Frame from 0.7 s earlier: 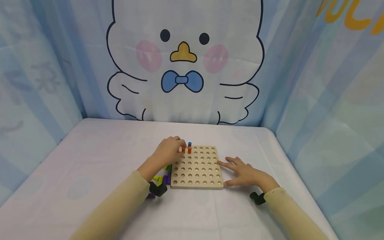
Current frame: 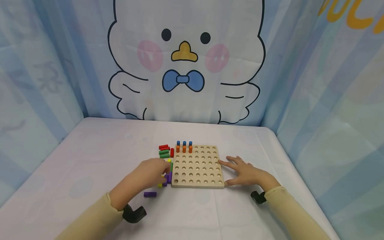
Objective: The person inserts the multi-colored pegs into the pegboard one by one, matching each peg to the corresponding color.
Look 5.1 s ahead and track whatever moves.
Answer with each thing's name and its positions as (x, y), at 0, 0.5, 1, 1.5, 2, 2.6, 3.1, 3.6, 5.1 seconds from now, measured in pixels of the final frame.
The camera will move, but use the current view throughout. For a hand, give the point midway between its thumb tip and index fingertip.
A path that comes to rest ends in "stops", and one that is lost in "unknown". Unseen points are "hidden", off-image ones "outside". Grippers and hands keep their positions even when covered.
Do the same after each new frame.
purple peg: (150, 195) (156, 185) (162, 177) (168, 169) (172, 164) (178, 160) (177, 156) hidden (177, 154)
left hand: (169, 178) (162, 192) (169, 191) (171, 185) (173, 177) (179, 156) (179, 151) (181, 153) (170, 172)

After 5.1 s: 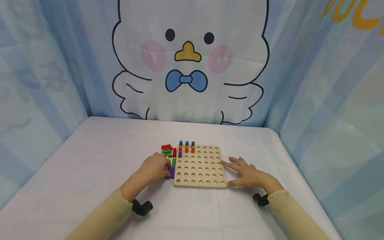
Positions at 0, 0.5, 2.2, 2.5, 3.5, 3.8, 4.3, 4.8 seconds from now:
purple peg: (169, 174) (169, 170) (186, 155) stops
left hand: (173, 172) (174, 172) (189, 152) (189, 151) (185, 152) (178, 157) (174, 174) (174, 173)

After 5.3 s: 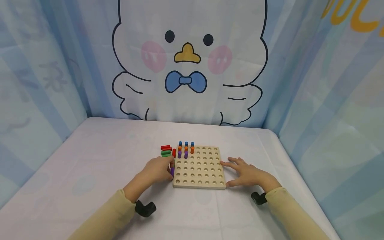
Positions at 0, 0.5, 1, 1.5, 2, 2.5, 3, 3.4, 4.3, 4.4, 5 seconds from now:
purple peg: (172, 171) (179, 160) (191, 153) stops
yellow peg: hidden hidden hidden hidden hidden hidden hidden (162, 173) (167, 167) (168, 165) (175, 156)
left hand: (175, 173) (182, 162) (194, 152) (194, 153) (194, 153) (188, 154) (174, 170) (166, 177) (171, 167) (172, 166) (180, 158)

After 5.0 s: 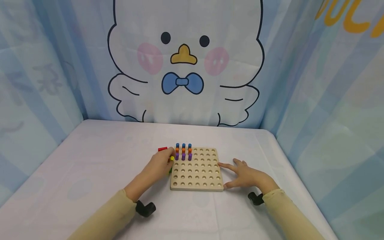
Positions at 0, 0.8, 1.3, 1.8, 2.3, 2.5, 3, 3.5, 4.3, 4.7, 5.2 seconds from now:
yellow peg: (166, 172) (166, 172) (166, 172) (166, 172) (165, 177) (165, 178) (171, 170) (178, 163) (183, 162) stops
left hand: (177, 160) (180, 158) (179, 163) (172, 167) (168, 177) (169, 179) (176, 172) (181, 164) stops

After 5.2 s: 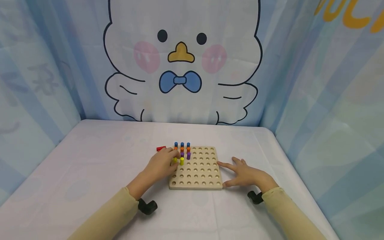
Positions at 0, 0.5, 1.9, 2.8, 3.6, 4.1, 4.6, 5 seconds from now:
yellow peg: hidden hidden (175, 153) (189, 161) stops
left hand: (181, 161) (169, 157) (177, 153) (190, 156) (190, 158) (178, 155) (173, 162) (172, 164)

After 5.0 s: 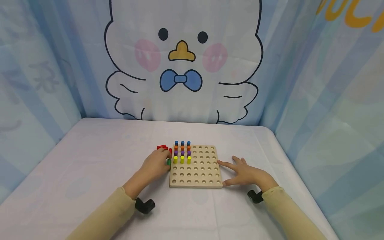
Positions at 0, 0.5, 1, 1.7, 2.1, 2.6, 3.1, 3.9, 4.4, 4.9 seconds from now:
left hand: (172, 163) (173, 164) (177, 163) (180, 163) (180, 163) (180, 165) (178, 167) (179, 164) (162, 157) (162, 158)

